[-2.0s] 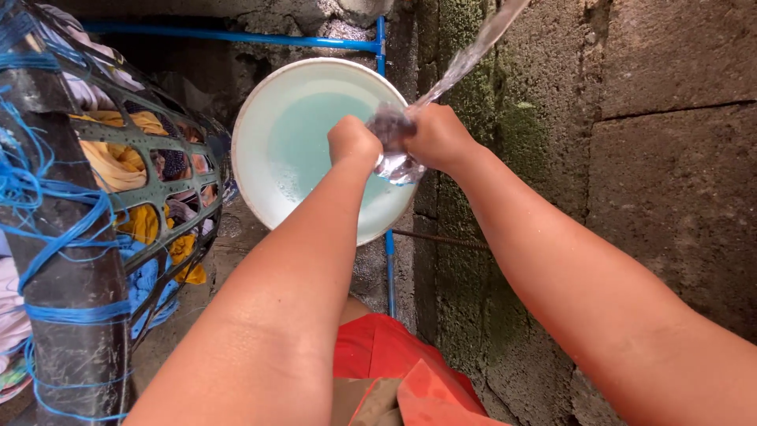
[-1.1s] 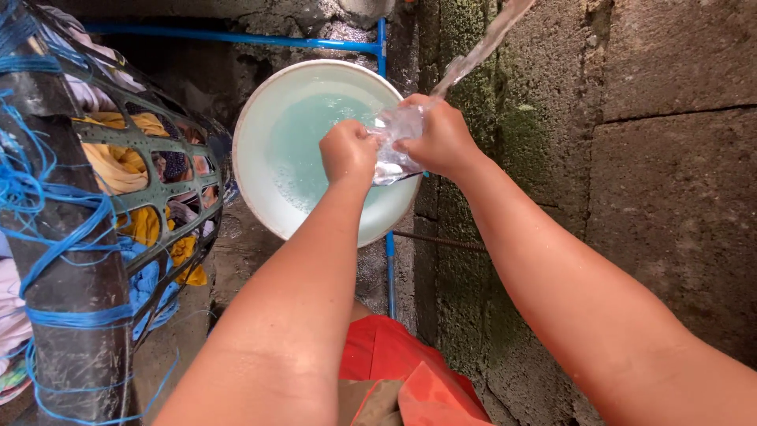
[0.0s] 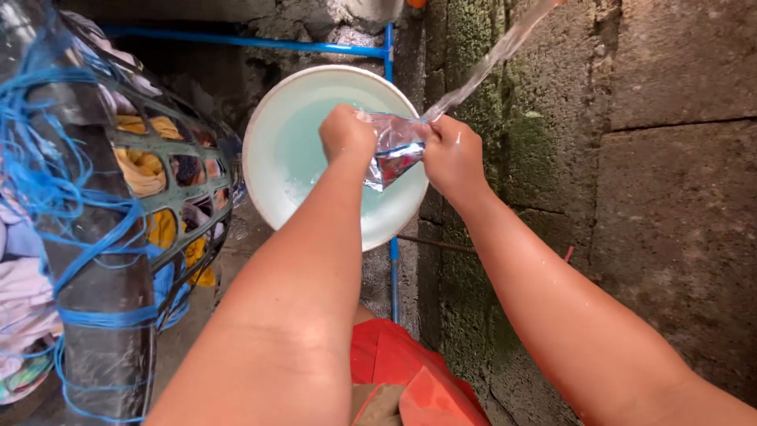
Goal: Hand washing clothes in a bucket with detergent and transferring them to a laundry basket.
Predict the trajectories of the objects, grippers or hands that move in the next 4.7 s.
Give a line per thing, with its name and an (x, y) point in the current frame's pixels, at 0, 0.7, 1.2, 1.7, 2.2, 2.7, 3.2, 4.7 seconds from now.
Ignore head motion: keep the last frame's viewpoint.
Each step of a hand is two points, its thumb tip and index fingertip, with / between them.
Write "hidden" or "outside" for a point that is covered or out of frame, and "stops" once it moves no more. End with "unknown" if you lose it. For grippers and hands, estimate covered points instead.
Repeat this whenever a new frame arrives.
silver foil detergent sachet: (394, 147) (404, 136) (414, 114) (410, 140) (399, 113) (393, 101) (410, 116) (304, 149)
left hand: (354, 121)/(353, 118) (402, 120)/(379, 118) (402, 99)/(393, 102) (407, 120)/(415, 111) (379, 86)/(395, 106) (394, 112)/(384, 95) (377, 95)/(402, 116) (303, 166)/(285, 151)
right hand: (423, 127)/(417, 126) (412, 112)/(412, 117) (416, 133)/(420, 112) (417, 128)/(407, 116) (410, 128)/(405, 122) (415, 124)/(410, 122) (421, 115)/(414, 118) (332, 194)/(333, 186)

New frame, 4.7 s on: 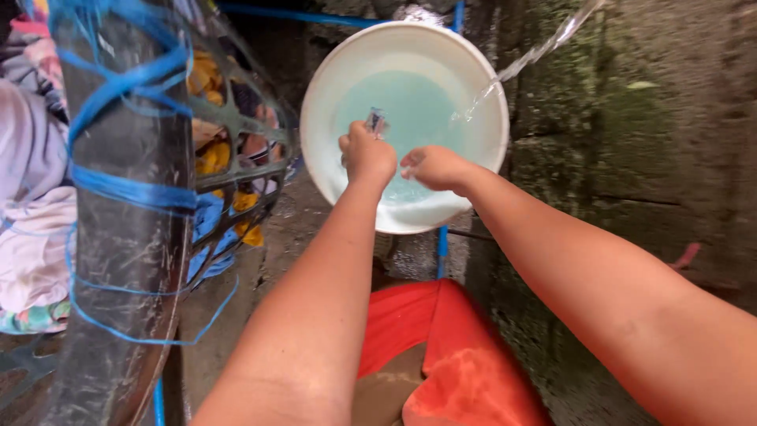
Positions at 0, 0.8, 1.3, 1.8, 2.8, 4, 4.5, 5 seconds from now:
silver foil detergent sachet: (376, 123) (373, 126) (362, 117) (403, 109) hidden hidden hidden hidden
left hand: (374, 141)/(356, 125) (368, 149)/(366, 117) (360, 138)/(357, 107) (387, 104)/(366, 105) unknown
right hand: (402, 175)/(402, 166) (391, 98)/(397, 78) (400, 96)/(409, 82) (407, 114)/(389, 105) unknown

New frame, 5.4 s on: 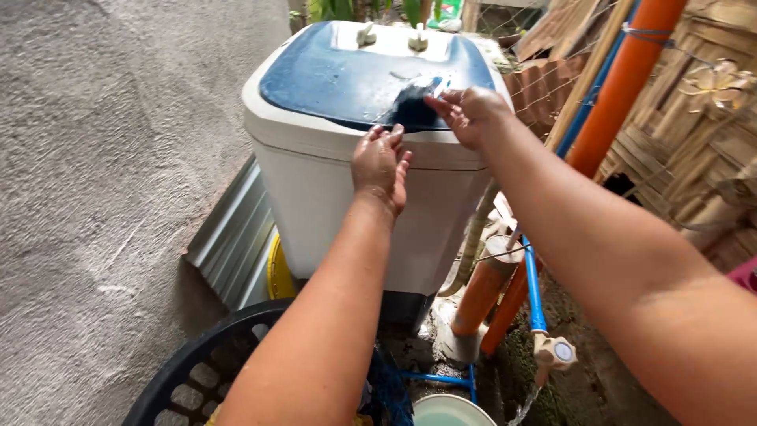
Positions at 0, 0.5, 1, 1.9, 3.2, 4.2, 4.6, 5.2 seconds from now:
cream plastic tap handle: (558, 353) (558, 353) (577, 347) (603, 341) hidden (570, 324) stops
grey-blue garment with black waistband: outside outside outside outside (298, 417) (317, 408) (343, 378) (510, 420)
left hand: (398, 127)/(385, 123) (435, 200)/(431, 192) (520, 331)/(518, 322) (518, 366)/(514, 358) outside (253, 392)/(280, 381) (303, 360)/(295, 355) (491, 405)/(450, 391)
right hand: (447, 91)/(440, 91) (477, 181)/(478, 181) (558, 359)/(559, 329) (574, 324)/(593, 360) outside/(301, 413) (290, 367)/(280, 382) (348, 349)/(322, 356) (525, 397)/(522, 404)

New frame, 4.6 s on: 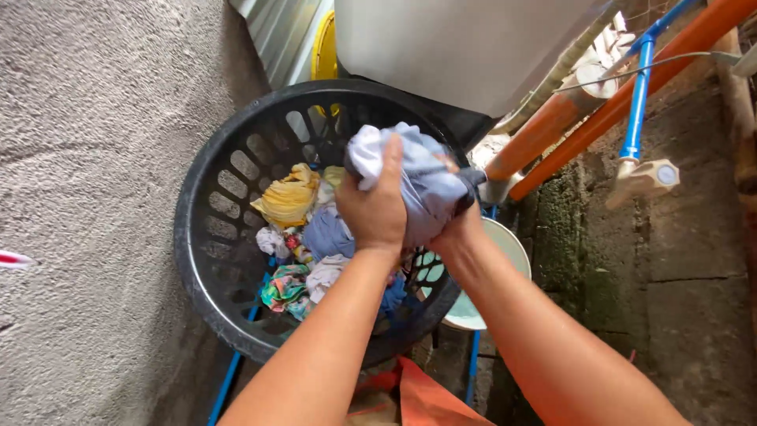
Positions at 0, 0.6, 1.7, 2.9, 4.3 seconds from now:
grey-blue garment with black waistband: (412, 183) (545, 248) (400, 266) hidden hidden
light blue ribbed garment: (398, 192) (398, 192) (369, 176) (355, 197) hidden
left hand: (403, 146)/(386, 142) (548, 231)/(501, 215) (315, 193)/(317, 183) (348, 164)/(333, 166) (352, 208)/(357, 196)
right hand: (445, 147)/(410, 151) (578, 229)/(565, 236) (381, 167)/(384, 179) (381, 156)/(351, 167) (399, 230)/(399, 221)

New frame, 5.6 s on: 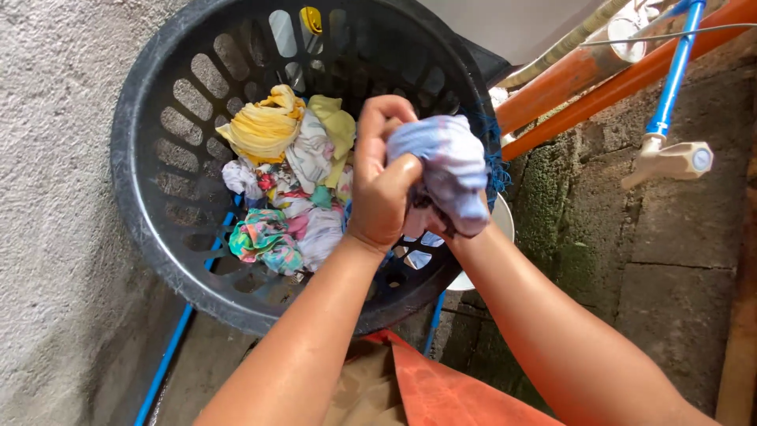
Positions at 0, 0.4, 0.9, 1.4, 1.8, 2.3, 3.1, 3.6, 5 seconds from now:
periwinkle garment with dark trim: (438, 172) (398, 191) (493, 186) (504, 255) stops
green and pink floral garment: (261, 238) (261, 238) (261, 238) (261, 238) (261, 238) (283, 248) (324, 188) (336, 180) (532, 234)
left hand: (419, 163)/(415, 125) (392, 151)/(396, 149) (508, 163)/(505, 165) (559, 171)/(562, 164) (377, 148)/(386, 137) (274, 234)/(267, 225) (262, 148)/(313, 142) (309, 138)/(319, 142) (525, 245)/(519, 224)
right hand: (439, 142)/(416, 141) (438, 145)/(437, 145) (493, 242)/(518, 234) (534, 222)/(549, 199) (475, 192)/(470, 179) (350, 222)/(341, 205) (357, 134)/(328, 155) (345, 141)/(360, 154) (536, 233)/(532, 244)

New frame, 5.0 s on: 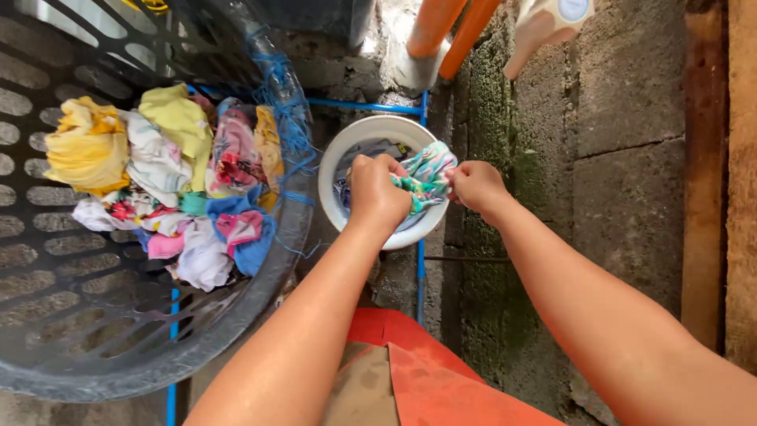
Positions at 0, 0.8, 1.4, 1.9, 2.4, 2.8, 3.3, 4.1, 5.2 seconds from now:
periwinkle garment with dark trim: (345, 189) (345, 189) (345, 189) (345, 189) (345, 189) (345, 189) (345, 189) (400, 193) (403, 200)
green and pink floral garment: (423, 178) (429, 166) (400, 191) (384, 214) (404, 197) (422, 186) (391, 185) (412, 186) (412, 186)
left hand: (415, 195)/(397, 173) (387, 156)/(383, 156) (389, 193)/(389, 183) (372, 218)/(369, 205) (381, 209)/(381, 206) (401, 183)/(406, 175) (390, 189)/(375, 176) (382, 217)/(374, 200) (386, 207)/(383, 205)
right hand: (447, 170)/(448, 184) (456, 145)/(457, 142) (397, 198)/(405, 182) (387, 210)/(389, 204) (408, 187)/(409, 184) (431, 174)/(431, 174) (403, 183)/(395, 162) (409, 207)/(407, 206) (411, 203)/(406, 211)

